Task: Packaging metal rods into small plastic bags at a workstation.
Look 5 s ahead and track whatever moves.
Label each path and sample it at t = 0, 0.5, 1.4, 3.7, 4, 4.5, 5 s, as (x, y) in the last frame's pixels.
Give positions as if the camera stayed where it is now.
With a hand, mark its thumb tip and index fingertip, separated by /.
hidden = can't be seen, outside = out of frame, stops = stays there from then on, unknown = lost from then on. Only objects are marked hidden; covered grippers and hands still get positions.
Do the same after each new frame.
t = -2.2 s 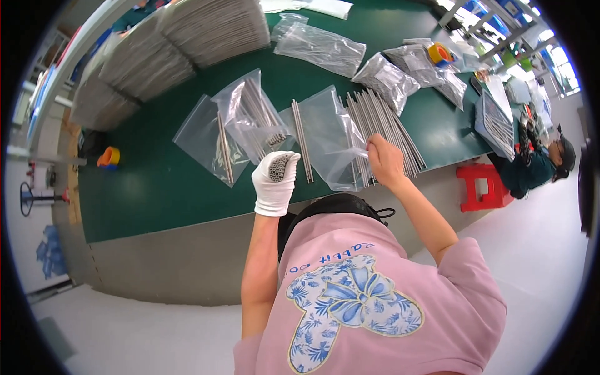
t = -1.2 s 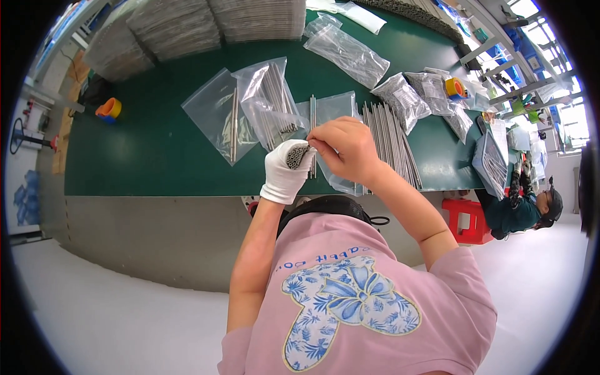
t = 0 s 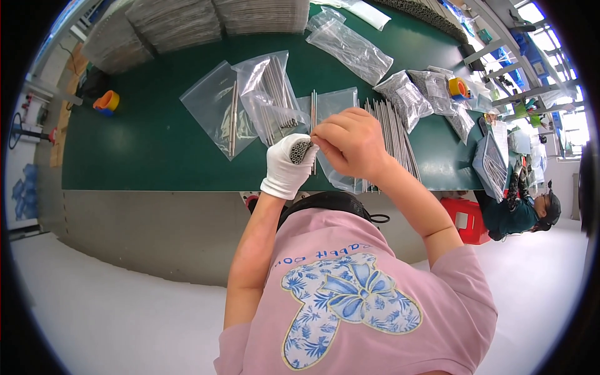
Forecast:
bundle of metal tubes: (299, 152) (300, 152) (302, 152) (290, 145) (281, 146) (286, 148) (294, 152)
left hand: (317, 147)/(310, 141) (319, 147)/(310, 141) (316, 146)/(312, 139) (306, 138)/(302, 135) (293, 138)/(295, 132) (299, 138)/(301, 128) (310, 142)/(307, 134)
right hand: (316, 139)/(318, 136) (318, 140)/(321, 137) (311, 143)/(316, 141) (447, 59)/(446, 55) (408, 121)/(410, 120) (382, 157)/(383, 154) (317, 128)/(315, 123)

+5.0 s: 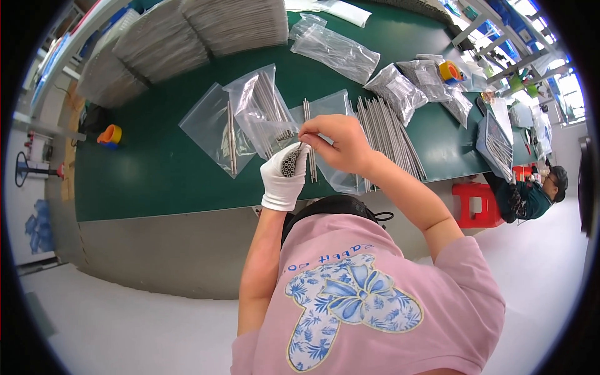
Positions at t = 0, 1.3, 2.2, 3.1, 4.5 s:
right hand: (305, 138)/(303, 133) (306, 143)/(306, 141) (303, 142)/(304, 139) (303, 147)/(304, 143) (308, 149)/(308, 148)

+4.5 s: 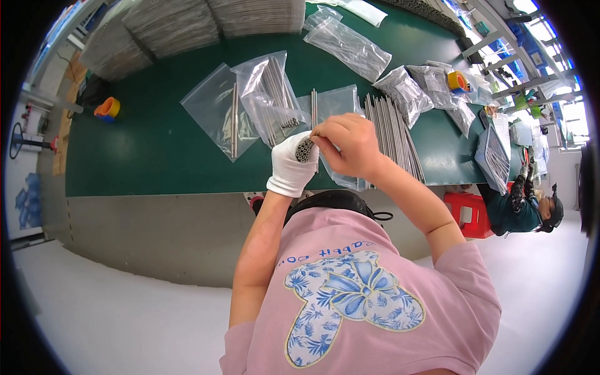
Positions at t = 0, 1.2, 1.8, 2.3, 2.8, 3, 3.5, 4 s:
left hand: (317, 143)/(315, 134) (318, 145)/(318, 134) (320, 141)/(318, 133) (318, 144)/(320, 134) (324, 147)/(318, 136) (324, 147)/(318, 137) (323, 152)/(320, 143) (324, 151)/(321, 145)

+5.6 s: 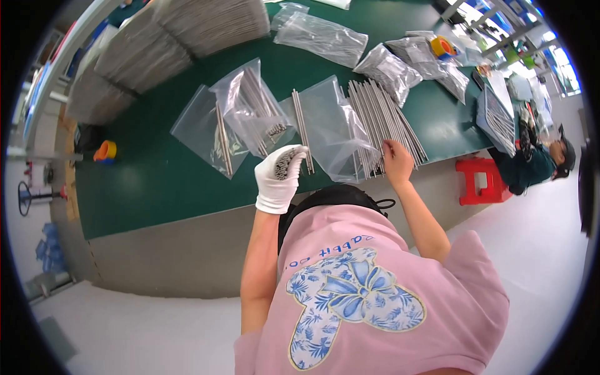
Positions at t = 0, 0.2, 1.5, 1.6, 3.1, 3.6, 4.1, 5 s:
bundle of metal tubes: (283, 166) (289, 167) (287, 164) (285, 165) (296, 164) stops
short thin dark pin: hidden (354, 132) (294, 155) (293, 156) (299, 152) (299, 152) (299, 151) hidden
left hand: (298, 155)/(297, 148) (304, 157)/(303, 149) (308, 159)/(301, 152) (305, 162)/(298, 154) (315, 159)/(307, 152) stops
right hand: (381, 146)/(381, 143) (362, 131)/(360, 126) (303, 146)/(301, 144) (299, 149)/(298, 147) (305, 151)/(304, 151) (303, 153)/(300, 151) (306, 147)/(302, 146) (306, 156)/(304, 154)

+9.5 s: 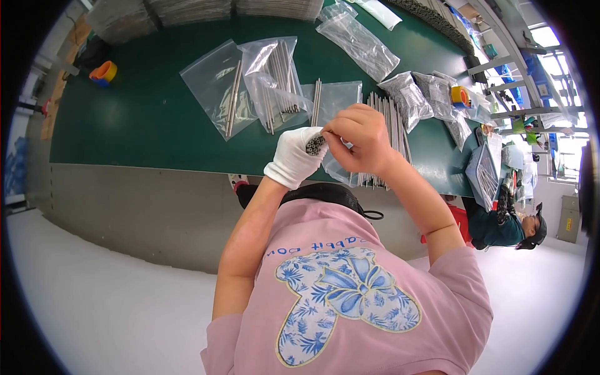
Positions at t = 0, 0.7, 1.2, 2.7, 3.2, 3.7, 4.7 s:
right hand: (330, 136)/(333, 136) (326, 138)/(328, 137) (327, 140)/(328, 139) (331, 142)/(332, 140) (368, 113)/(360, 111) (356, 122)/(361, 116) (377, 175)/(378, 168)

